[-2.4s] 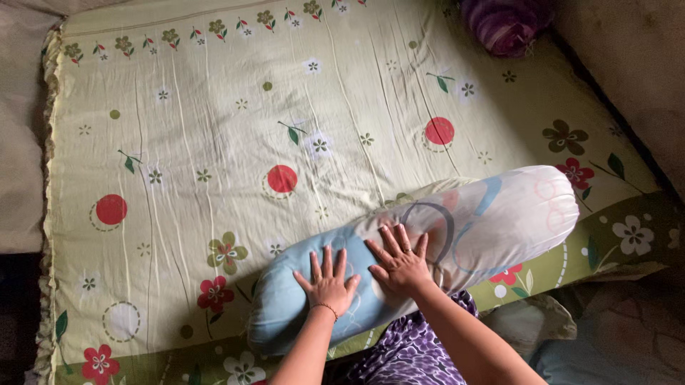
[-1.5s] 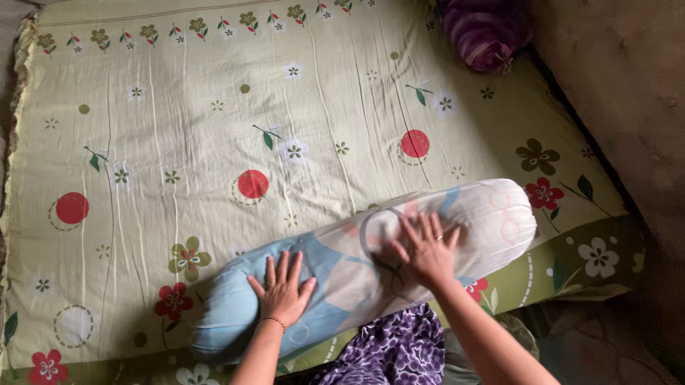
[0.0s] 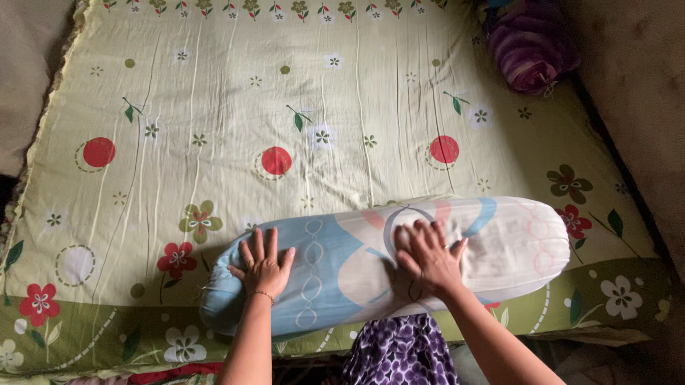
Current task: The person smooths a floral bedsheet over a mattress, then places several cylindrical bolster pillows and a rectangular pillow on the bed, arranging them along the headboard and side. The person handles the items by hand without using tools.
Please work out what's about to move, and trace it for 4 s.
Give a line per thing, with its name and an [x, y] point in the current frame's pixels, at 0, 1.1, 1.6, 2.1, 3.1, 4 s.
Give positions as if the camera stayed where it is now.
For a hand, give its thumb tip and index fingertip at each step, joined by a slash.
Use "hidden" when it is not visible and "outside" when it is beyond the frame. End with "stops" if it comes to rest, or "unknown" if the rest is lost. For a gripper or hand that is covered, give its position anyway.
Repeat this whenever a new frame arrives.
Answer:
blue and white patterned bolster: [383, 264] [386, 246] [393, 231] [398, 245] [376, 253] [439, 216]
left hand: [292, 250]/[272, 230] [271, 226]/[269, 224] [289, 273]/[287, 270] [328, 246]/[316, 217] [331, 272]/[325, 233] [369, 180]/[377, 167]
right hand: [400, 257]/[407, 227] [481, 243]/[490, 234] [451, 258]/[458, 229] [358, 271]/[357, 232] [467, 281]/[457, 222] [515, 261]/[532, 241]

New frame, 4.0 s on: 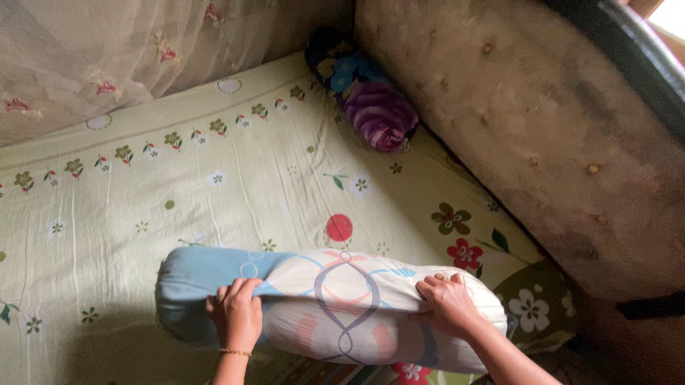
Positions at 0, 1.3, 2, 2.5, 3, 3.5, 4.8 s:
blue and white patterned bolster: [332, 307] [402, 234] [372, 158] [369, 91] [361, 96] [361, 97] [363, 83]
left hand: [255, 298]/[259, 282] [340, 171]/[353, 162] [332, 94]/[341, 88] [334, 19]/[340, 15] [375, 101]/[370, 90] [385, 103]/[382, 92] [423, 199]/[425, 188]
right hand: [416, 321]/[422, 295] [475, 261]/[494, 246] [414, 177]/[430, 173] [396, 93]/[409, 89] [380, 119]/[393, 102] [394, 116]/[406, 108] [431, 205]/[446, 196]

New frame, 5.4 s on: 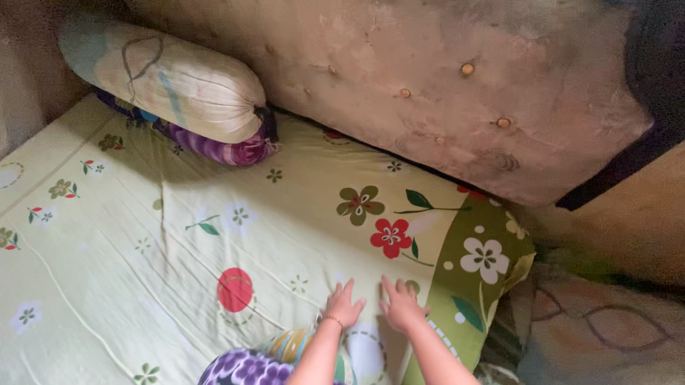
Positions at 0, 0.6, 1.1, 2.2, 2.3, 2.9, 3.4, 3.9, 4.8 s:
yellow floral bolster with stripes: [294, 351] [294, 351] [294, 351] outside outside outside outside outside outside
left hand: [367, 299]/[352, 273] [369, 321]/[358, 289] [370, 326]/[360, 297] outside outside outside outside outside outside/[173, 379]
right hand: [382, 305]/[383, 276] [393, 326]/[385, 293] [392, 323]/[383, 293] [293, 367]/[300, 320] [304, 376]/[300, 325] outside/[290, 381] outside outside outside

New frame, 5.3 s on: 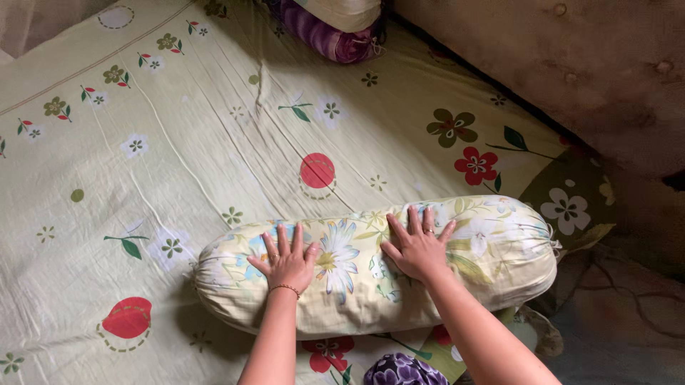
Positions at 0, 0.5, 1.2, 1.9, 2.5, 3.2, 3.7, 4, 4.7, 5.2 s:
yellow floral bolster with stripes: [375, 267] [388, 270] [378, 276] [385, 287] [395, 262] [397, 267] [408, 270] [394, 265] [401, 229] [366, 100]
left hand: [315, 246]/[297, 226] [294, 249]/[273, 229] [293, 217]/[286, 217] [278, 249]/[278, 247] [307, 287]/[300, 282] [330, 251]/[310, 227] [348, 275]/[342, 253] [330, 270]/[331, 266] [306, 186]/[311, 177] outside
right hand: [380, 243]/[388, 213] [333, 274]/[337, 239] [441, 202]/[448, 189] [493, 239]/[512, 249] [426, 242]/[436, 213] [453, 255]/[463, 223] [533, 294]/[513, 231] [515, 280]/[499, 250] [532, 241]/[526, 216] [517, 119]/[525, 81]

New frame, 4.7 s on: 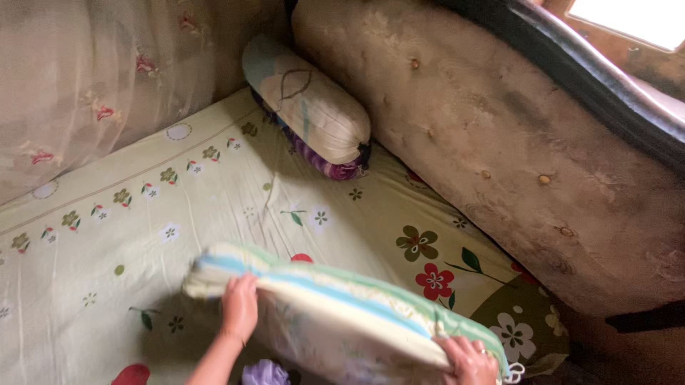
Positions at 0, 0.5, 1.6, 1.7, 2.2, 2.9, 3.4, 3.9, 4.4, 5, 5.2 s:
yellow floral bolster with stripes: [342, 326] [309, 206] [305, 78] [305, 77] [316, 87] stops
left hand: [251, 287]/[257, 280] [237, 131]/[241, 130] [333, 116]/[327, 101] [335, 121]/[329, 106] [356, 159]/[354, 143] [394, 292]/[388, 275] [379, 368]/[373, 351] outside outside outside outside
right hand: [435, 362]/[434, 337] [396, 262]/[401, 235] [342, 111]/[348, 91] [342, 112]/[351, 92] [361, 146]/[370, 132] [443, 305]/[451, 288] [440, 367]/[448, 349] outside outside outside outside

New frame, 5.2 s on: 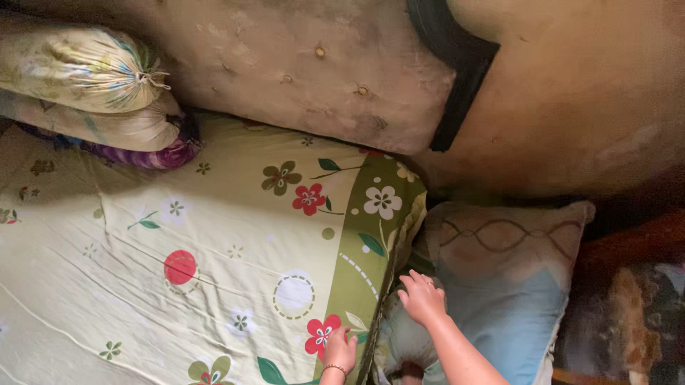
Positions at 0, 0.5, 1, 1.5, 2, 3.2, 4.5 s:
pale green ruffled pillow: [405, 340] [405, 340] [405, 340] [405, 340] outside [418, 383] outside
left hand: [355, 336]/[348, 327] [350, 351]/[342, 339] outside outside outside outside outside
right hand: [402, 293]/[404, 278] [394, 300]/[395, 283] outside outside outside outside outside

